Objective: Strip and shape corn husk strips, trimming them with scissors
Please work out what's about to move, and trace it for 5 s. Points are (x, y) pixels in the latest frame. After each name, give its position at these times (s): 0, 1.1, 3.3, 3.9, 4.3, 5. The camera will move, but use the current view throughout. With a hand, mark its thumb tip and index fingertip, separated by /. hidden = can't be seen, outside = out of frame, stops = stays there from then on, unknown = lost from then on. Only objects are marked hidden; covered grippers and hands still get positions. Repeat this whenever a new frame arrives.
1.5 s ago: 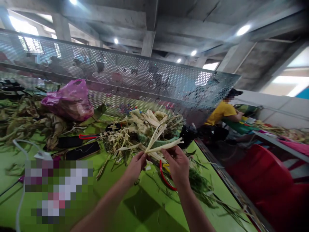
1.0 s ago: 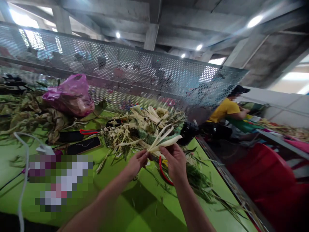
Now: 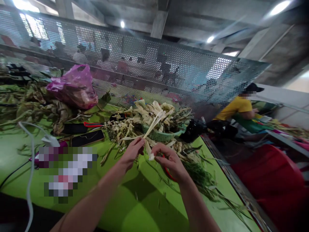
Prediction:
pale corn husk strips: (147, 137) (154, 146) (150, 144) (151, 145) (151, 146) (157, 147)
left hand: (146, 140)/(145, 144) (154, 148)/(150, 153) unknown
right hand: (154, 156)/(153, 157) (159, 146)/(159, 147) (153, 153)/(151, 149) (155, 147)/(155, 149) (155, 148)/(155, 151) (163, 144)/(162, 142)

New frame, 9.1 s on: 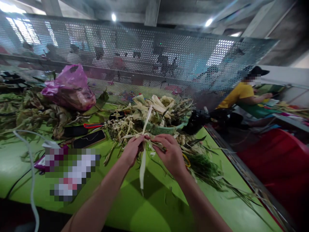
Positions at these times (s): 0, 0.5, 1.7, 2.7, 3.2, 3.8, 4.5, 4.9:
pale corn husk strips: (145, 140) (150, 138) (151, 137) (151, 138) (153, 140) (151, 144) (152, 145) (151, 147)
left hand: (146, 136)/(149, 138) (152, 140)/(152, 144) (147, 141)/(147, 147) (157, 146)/(156, 146) (155, 143)/(157, 145) (155, 148)/(154, 147) (152, 153)/(154, 153) (150, 156)/(149, 157)
right hand: (155, 145)/(151, 142) (153, 146)/(150, 145) (156, 147)/(156, 144) (158, 142)/(154, 134) (161, 138)/(159, 136) (160, 143)/(157, 141) (158, 148)/(164, 156) (155, 149)/(159, 156)

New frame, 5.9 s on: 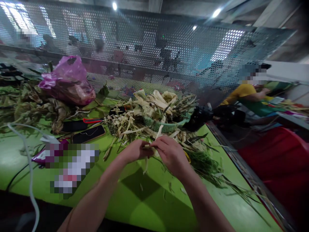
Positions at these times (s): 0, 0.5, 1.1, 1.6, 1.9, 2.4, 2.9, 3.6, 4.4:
pale corn husk strips: (151, 147) (152, 144) (144, 131) (138, 130) (137, 129) (147, 133) (151, 137) (158, 148) (157, 142)
left hand: (153, 153)/(152, 154) (153, 155)/(150, 155) (145, 130)/(146, 130) (143, 129)/(143, 130) (142, 127)/(142, 130) (150, 133)/(151, 136) (152, 135)/(153, 139) (161, 151)/(159, 156) (158, 141)/(162, 148)
right hand: (156, 146)/(150, 147) (151, 150)/(145, 150) (142, 148)/(140, 147) (142, 155)/(141, 156) (142, 157)/(142, 158) (158, 136)/(158, 140) (159, 136)/(157, 137) (163, 135)/(168, 125) (167, 134)/(165, 128)

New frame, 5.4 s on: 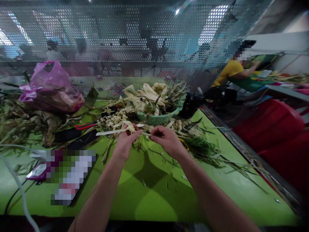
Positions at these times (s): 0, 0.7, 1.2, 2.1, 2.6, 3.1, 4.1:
pale corn husk strips: (129, 129) (125, 127) (120, 128) (121, 128) (125, 128) (127, 128) (143, 130)
red and yellow scissors: (182, 144) (169, 142) (179, 146) (173, 154) (171, 154) (180, 155) (197, 155)
left hand: (142, 130)/(137, 127) (137, 127)/(131, 125) (132, 125)/(128, 125) (133, 126)/(128, 125) (138, 127)/(133, 127) (140, 130)/(135, 128) (147, 134)/(152, 130)
right hand: (150, 137)/(151, 136) (176, 149)/(170, 139) (181, 150)/(176, 137) (170, 153)/(162, 141) (169, 151)/(158, 143) (170, 151)/(168, 145) (148, 141)/(150, 145)

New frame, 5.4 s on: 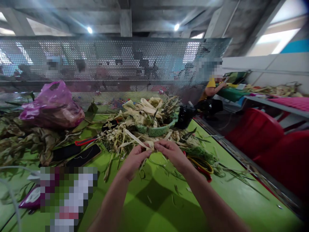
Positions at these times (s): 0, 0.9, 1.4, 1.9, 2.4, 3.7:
pale corn husk strips: (148, 146) (154, 149) (160, 151) (148, 145) (148, 145) (150, 145)
left hand: (153, 150)/(153, 147) (160, 155)/(163, 158) (168, 163)/(166, 167) (146, 143)/(150, 142) (148, 143)/(149, 140) (152, 145)/(151, 148)
right hand: (154, 145)/(153, 149) (157, 146)/(157, 144) (157, 146)/(158, 146) (160, 144)/(159, 142) (150, 151)/(148, 150) (158, 144)/(159, 148)

